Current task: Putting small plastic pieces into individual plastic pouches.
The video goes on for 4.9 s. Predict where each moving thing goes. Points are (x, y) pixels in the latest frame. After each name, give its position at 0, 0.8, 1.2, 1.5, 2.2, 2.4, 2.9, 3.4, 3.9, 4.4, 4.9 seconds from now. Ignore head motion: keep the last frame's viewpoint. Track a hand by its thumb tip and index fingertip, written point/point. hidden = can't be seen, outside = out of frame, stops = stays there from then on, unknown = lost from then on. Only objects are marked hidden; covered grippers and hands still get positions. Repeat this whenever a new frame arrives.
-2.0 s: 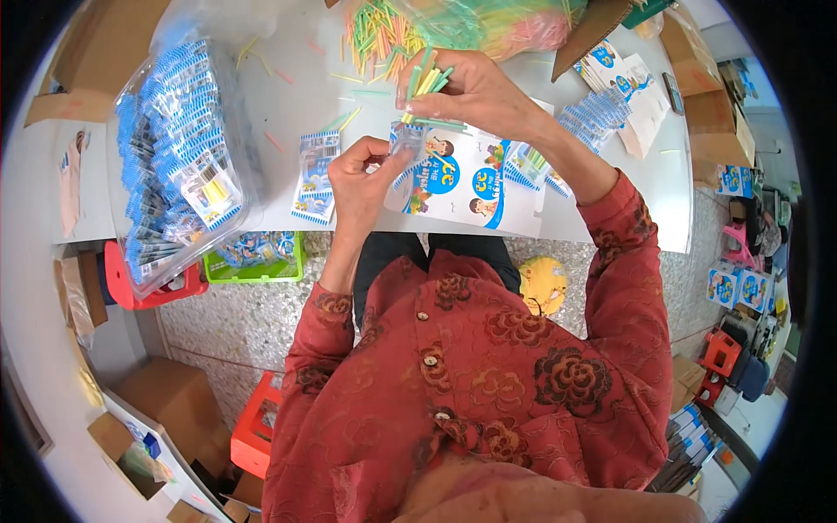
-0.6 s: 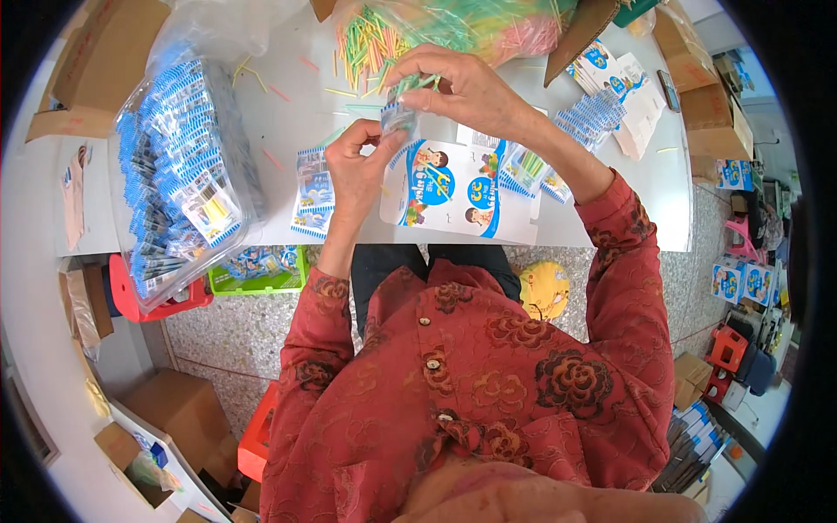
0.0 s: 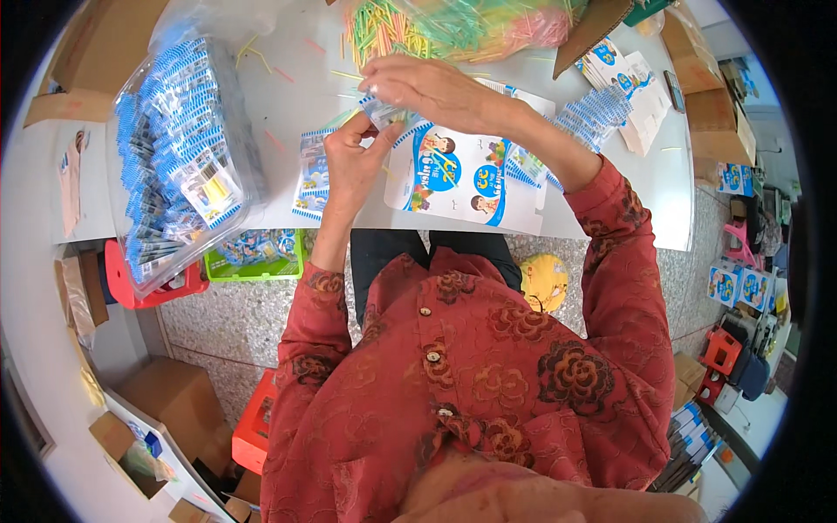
blue-striped plastic pouch: (388, 115) (361, 123) (373, 128) (376, 130) (401, 132) (399, 127) (393, 119) (375, 117) (375, 115) (339, 139) (310, 169)
few thin plastic sticks: hidden hidden (417, 63) (427, 71) (416, 74) (405, 90) (398, 101) hidden hidden hidden hidden
left hand: (397, 128)/(387, 128) (344, 135)/(353, 141) (359, 136)/(364, 151) (365, 136)/(373, 142) (399, 149)/(393, 143) (399, 145)/(392, 139) (393, 138)/(385, 135) (381, 135)/(379, 128) (365, 132)/(365, 122) (354, 159)/(349, 147) (307, 189)/(297, 183)
right hand: (382, 87)/(367, 74) (445, 78)/(430, 69) (436, 86)/(434, 80) (442, 82)/(436, 75) (418, 83)/(420, 83) (411, 93)/(411, 89) (409, 95)/(395, 85) (386, 105)/(371, 90) (385, 117)/(376, 104) (395, 133)/(376, 109) (360, 167)/(348, 157)

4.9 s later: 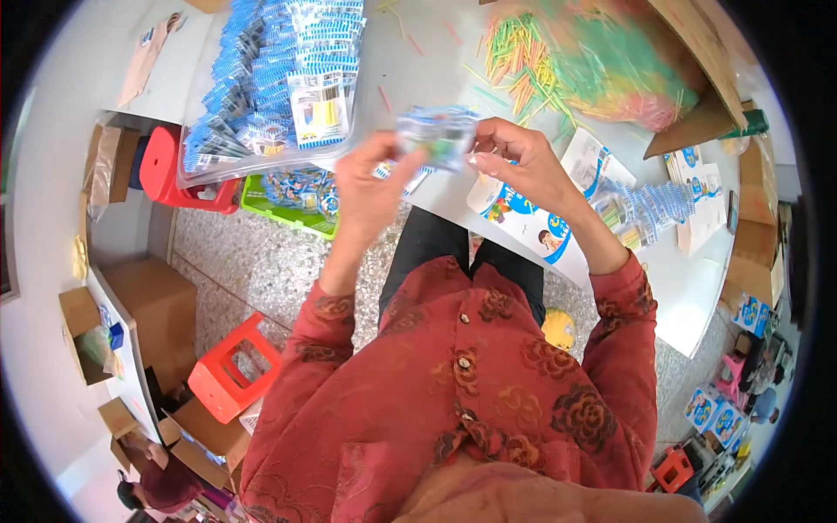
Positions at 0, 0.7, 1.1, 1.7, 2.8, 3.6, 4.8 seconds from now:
blue-striped plastic pouch: (435, 137) (324, 104) stops
blue-striped plastic pouch: (432, 129) (432, 129) (432, 129) (462, 147) (468, 170) (466, 174) (466, 179)
left hand: (418, 154)/(410, 144) (319, 123)/(295, 106) (417, 168)/(411, 144) (445, 151)/(443, 157) (457, 186)/(450, 186) (456, 190)/(450, 189) (457, 195)/(452, 195)
right hand: (475, 158)/(465, 144) (470, 142)/(467, 127) (438, 123)/(445, 114) (465, 139)/(469, 128) (522, 136)/(520, 121) (554, 99)/(538, 91) (514, 101)/(509, 94)

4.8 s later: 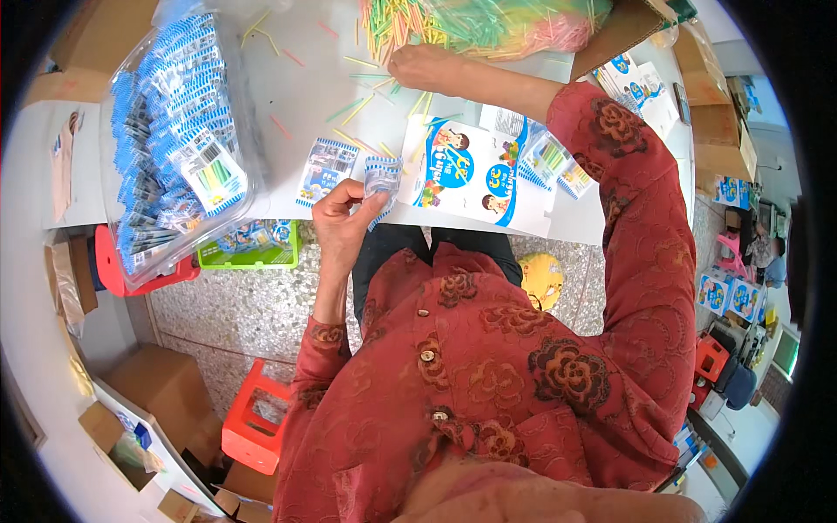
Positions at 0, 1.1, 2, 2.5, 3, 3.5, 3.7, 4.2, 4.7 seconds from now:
blue-striped plastic pouch: (381, 180) (404, 174) (417, 171) (412, 162) (416, 140) (415, 140) (417, 145) (403, 143) (351, 148)
bunch of green and yellow plastic sticks: (395, 68) (457, 75) (456, 109) (448, 127) (431, 116) (425, 114) (421, 120) hidden hidden
left hand: (380, 197)/(375, 198) (398, 184)/(393, 183) (412, 182)/(406, 177) (412, 171)/(408, 166) (413, 158)/(412, 151) (407, 151)/(408, 144) (410, 151)/(412, 139) (381, 140)/(394, 141) (341, 154)/(344, 143)
right hand: (412, 72)/(403, 67) (445, 87)/(444, 78) (440, 133)/(433, 122) (437, 148)/(427, 133) (428, 93)/(410, 93) (432, 87)/(395, 71) (423, 97)/(390, 70) (406, 119)/(374, 89) (451, 151)/(443, 116)

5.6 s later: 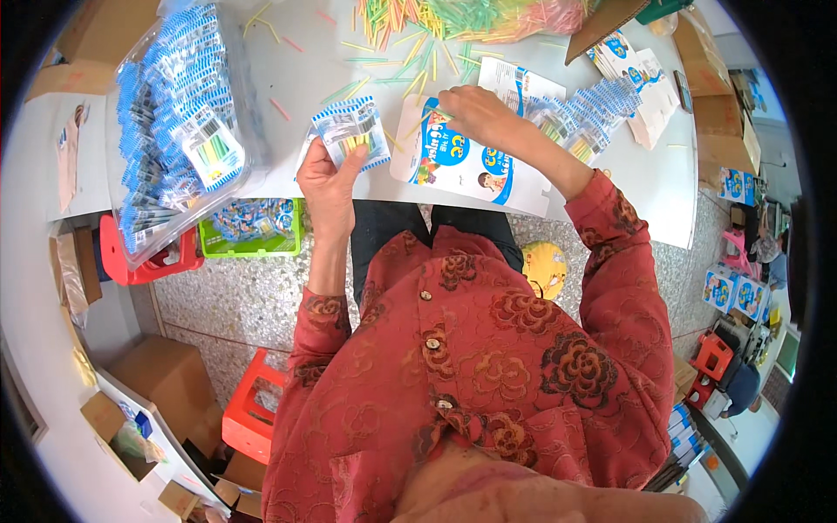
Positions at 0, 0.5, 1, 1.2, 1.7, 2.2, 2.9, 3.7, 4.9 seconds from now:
blue-striped plastic pouch: (352, 135) (378, 137) (396, 148) (397, 152) (401, 153) (409, 153) (403, 152) (208, 145) (206, 152)
blue-striped plastic pouch: (322, 152) (322, 152) (322, 152) (322, 152) (322, 152) (322, 152) (322, 152) (322, 152) (346, 143)
green plastic stick: hidden hidden (441, 74) (417, 100) (402, 123) hidden hidden hidden hidden
left hand: (363, 147)/(350, 128) (383, 151)/(369, 133) (397, 157)/(386, 140) (399, 158)/(391, 141) (399, 159)/(393, 142) (385, 150)/(398, 154) (402, 167)/(401, 159) (195, 149)/(195, 146) (341, 153)/(315, 141)
right hand: (453, 121)/(448, 107) (449, 128)/(442, 118) (435, 93)/(423, 86) (415, 118)/(405, 106) (408, 120)/(393, 113) (394, 134)/(388, 124) (411, 150)/(410, 143) (436, 162)/(424, 151) (405, 172)/(394, 159)

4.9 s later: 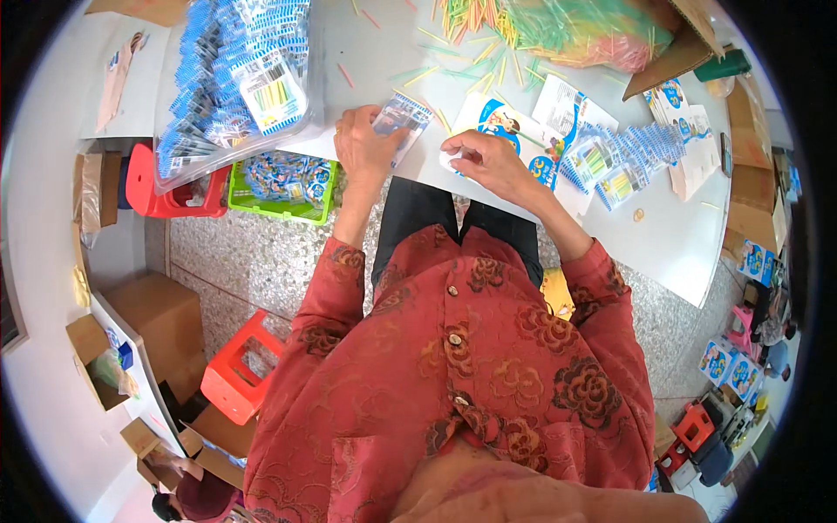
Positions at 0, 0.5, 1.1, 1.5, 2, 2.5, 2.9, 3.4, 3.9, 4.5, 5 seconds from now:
blue-striped plastic pouch: (402, 123) (402, 126) (404, 120) (431, 133) (433, 137) (445, 146) (442, 133) (437, 128) (429, 135) (427, 133) (435, 135)
left hand: (394, 132)/(372, 114) (385, 118)/(371, 119) (384, 120)/(383, 117) (421, 144)/(416, 144) (428, 150)/(419, 152) (432, 149)/(423, 150) (434, 139)/(427, 140) (429, 139)/(422, 138) (424, 143)/(417, 143) stops
right hand: (454, 163)/(446, 149) (450, 153)/(441, 139) (445, 112)/(444, 82) (443, 128)/(450, 118) (476, 133)/(471, 94) (461, 134)/(455, 116) (459, 120)/(455, 102) (477, 76)/(467, 60) (489, 23)/(477, 19) (494, 26)/(488, 23) (490, 65)/(495, 64)

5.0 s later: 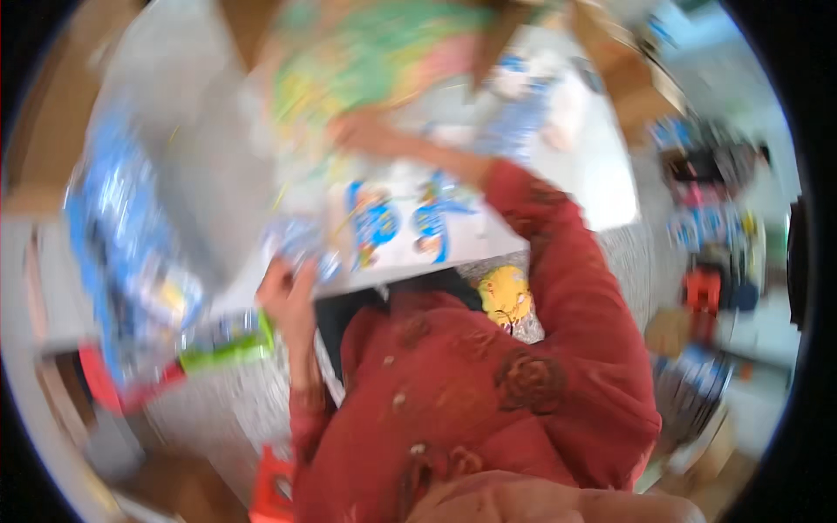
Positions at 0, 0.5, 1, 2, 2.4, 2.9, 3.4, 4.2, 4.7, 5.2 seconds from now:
blue-striped plastic pouch: (307, 251) (294, 261) (361, 223) (363, 226) (359, 210) (362, 207) (331, 220) (159, 294) stops
bunch of orange, yellow and green plastic sticks: hidden hidden (435, 114) (386, 192) (367, 193) hidden hidden hidden hidden hidden
left hand: (300, 268)/(296, 267) (298, 252)/(298, 256) (358, 239)/(348, 242) (361, 242)/(356, 238) (361, 227)/(360, 219) (356, 217)/(363, 210) (332, 243)/(322, 234) (160, 305)/(123, 309) (283, 282)/(258, 270) (289, 270)/(259, 257)
right hand: (321, 149)/(326, 144) (319, 154)/(329, 156) (408, 153)/(416, 157) (378, 221)/(368, 207) (369, 194)/(353, 183) (359, 181)/(326, 162) (355, 224)/(336, 202) (353, 211)/(340, 199) (295, 234)/(289, 217) (297, 234)/(285, 226)

